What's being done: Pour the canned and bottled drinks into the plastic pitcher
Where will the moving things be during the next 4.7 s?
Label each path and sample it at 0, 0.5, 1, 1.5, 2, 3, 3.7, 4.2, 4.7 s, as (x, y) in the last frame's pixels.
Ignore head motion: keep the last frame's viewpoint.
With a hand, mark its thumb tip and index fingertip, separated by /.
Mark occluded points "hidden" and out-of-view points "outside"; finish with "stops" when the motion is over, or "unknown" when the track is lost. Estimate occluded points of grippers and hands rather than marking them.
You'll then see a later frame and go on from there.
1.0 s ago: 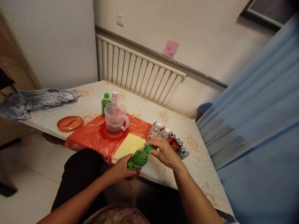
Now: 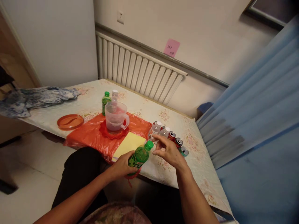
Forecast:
green tea bottle: (139, 158) (147, 157) (161, 157) (173, 147) (170, 143) stops
green bottle cap: (149, 145) (156, 145) (174, 145) (183, 140) (178, 136) stops
left hand: (136, 168)/(140, 154) (143, 168)/(147, 154) (144, 160)/(145, 148) (133, 147)/(134, 145) stops
right hand: (152, 152)/(151, 137) (145, 163)/(147, 150) (161, 160)/(163, 151) (172, 148)/(176, 143) (169, 145)/(174, 141) (166, 150)/(171, 148) (167, 150)/(171, 147) (167, 150)/(171, 147) (168, 153)/(169, 153)

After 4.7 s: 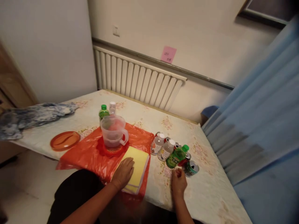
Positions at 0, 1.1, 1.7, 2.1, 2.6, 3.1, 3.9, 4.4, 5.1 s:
green tea bottle: (104, 116) (104, 118) (84, 130) (100, 160) (122, 180) (111, 185) (103, 189) (100, 191) (127, 191)
green bottle cap: (104, 107) (104, 108) (76, 112) (98, 136) (131, 163) (139, 156) (135, 161) stops
clear plastic pitcher: (113, 133) (113, 133) (113, 133) (113, 133) (113, 133) (113, 133) (112, 134) (121, 131) (169, 183)
left hand: (132, 167)/(135, 164) (110, 121)/(104, 118) (88, 133)/(81, 129) (102, 164)/(101, 152) (121, 192)/(122, 171) (112, 194)/(114, 174) (102, 198)/(109, 174) (101, 199)/(107, 175) (126, 203)/(129, 179)

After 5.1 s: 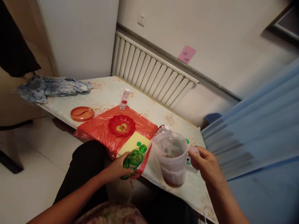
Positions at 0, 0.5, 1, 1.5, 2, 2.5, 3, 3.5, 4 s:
green tea bottle: (133, 162) (136, 162) (138, 164) (138, 165) (138, 165) (139, 166) stops
clear plastic pitcher: (172, 159) (178, 168) (178, 169) (178, 169) (178, 170) stops
left hand: (132, 170)/(135, 154) (134, 172)/(138, 157) (133, 173)/(138, 158) (132, 174)/(137, 160) (136, 174)/(137, 161) stops
right hand: (188, 150)/(192, 159) (190, 158)/(189, 156) (188, 158)/(188, 157) (187, 158)/(187, 156) stops

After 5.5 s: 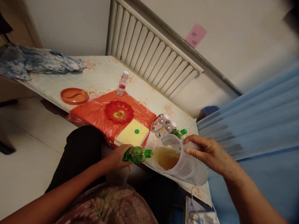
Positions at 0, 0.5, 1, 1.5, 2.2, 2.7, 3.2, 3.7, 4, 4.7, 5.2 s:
green tea bottle: (135, 155) (135, 155) (135, 155) (134, 155) (133, 155) (127, 150) (122, 149) (118, 148) (119, 148) (128, 148) (133, 151)
green bottle cap: (137, 131) (137, 131) (137, 131) (137, 131) (137, 131) (137, 131) (137, 131) (137, 131) (136, 131) (143, 136) (149, 140)
clear plastic pitcher: (179, 161) (179, 161) (178, 160) (177, 160) (174, 157) (165, 140) (131, 99) (124, 102) stops
left hand: (130, 162)/(134, 149) (130, 162)/(134, 150) (129, 162)/(133, 150) (128, 163)/(133, 150) (130, 162)/(132, 150) (125, 159)/(128, 144) (117, 159)/(124, 143) (115, 157)/(122, 141) (115, 157)/(121, 142) (126, 157)/(130, 142) (130, 158)/(135, 145)
right hand: (185, 149)/(184, 147) (184, 148)/(182, 147) (182, 148)/(182, 147) (180, 147)/(180, 146) (178, 146)/(179, 145) (183, 130)/(183, 132) (151, 97)/(150, 99) (139, 102)/(136, 104) (137, 127)/(139, 124) (144, 138)/(140, 134) (147, 142)/(144, 138)

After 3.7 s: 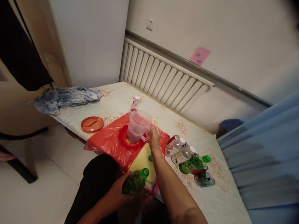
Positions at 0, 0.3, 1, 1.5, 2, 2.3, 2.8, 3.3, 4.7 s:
green tea bottle: (134, 183) (136, 184) (146, 186) (152, 189) (156, 189) (162, 186) (176, 186) (199, 188) (201, 176)
green bottle cap: (150, 158) (152, 158) (164, 174) (171, 179) (174, 178) (173, 169) (184, 170) (212, 178) (213, 170)
left hand: (132, 196)/(138, 174) (132, 196)/(137, 174) (144, 198)/(147, 176) (148, 200)/(153, 179) (153, 200)/(157, 180) (159, 197)/(162, 176) (172, 195)/(174, 173) (162, 173)/(163, 164) (151, 158)/(151, 157)
right hand: (154, 127)/(150, 129) (153, 153)/(154, 149) (164, 177)/(160, 171) (169, 182)/(165, 177) (172, 181)/(169, 174) (178, 183)/(178, 163) (176, 193)/(178, 177) (198, 191)/(201, 180) (194, 184)/(199, 181)

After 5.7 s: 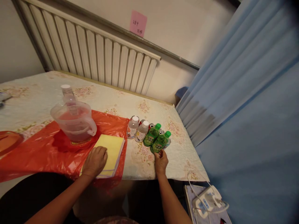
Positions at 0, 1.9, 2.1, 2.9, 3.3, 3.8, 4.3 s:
green tea bottle: (160, 143) hidden hidden (135, 145) stops
green bottle cap: (168, 134) hidden hidden hidden (150, 136) stops
clear bottle with red label: (70, 100) (64, 105) (68, 101) (100, 139) (104, 146) (110, 148) (109, 147)
white bottle cap: (66, 88) (65, 93) (74, 89) (110, 124) (101, 132) (105, 127) hidden
right hand: (157, 152)/(160, 149) (63, 97)/(58, 94) (71, 91)/(67, 88) (108, 130)/(99, 126) (91, 141)/(87, 137) (100, 125)/(103, 123) (103, 149)/(104, 149)

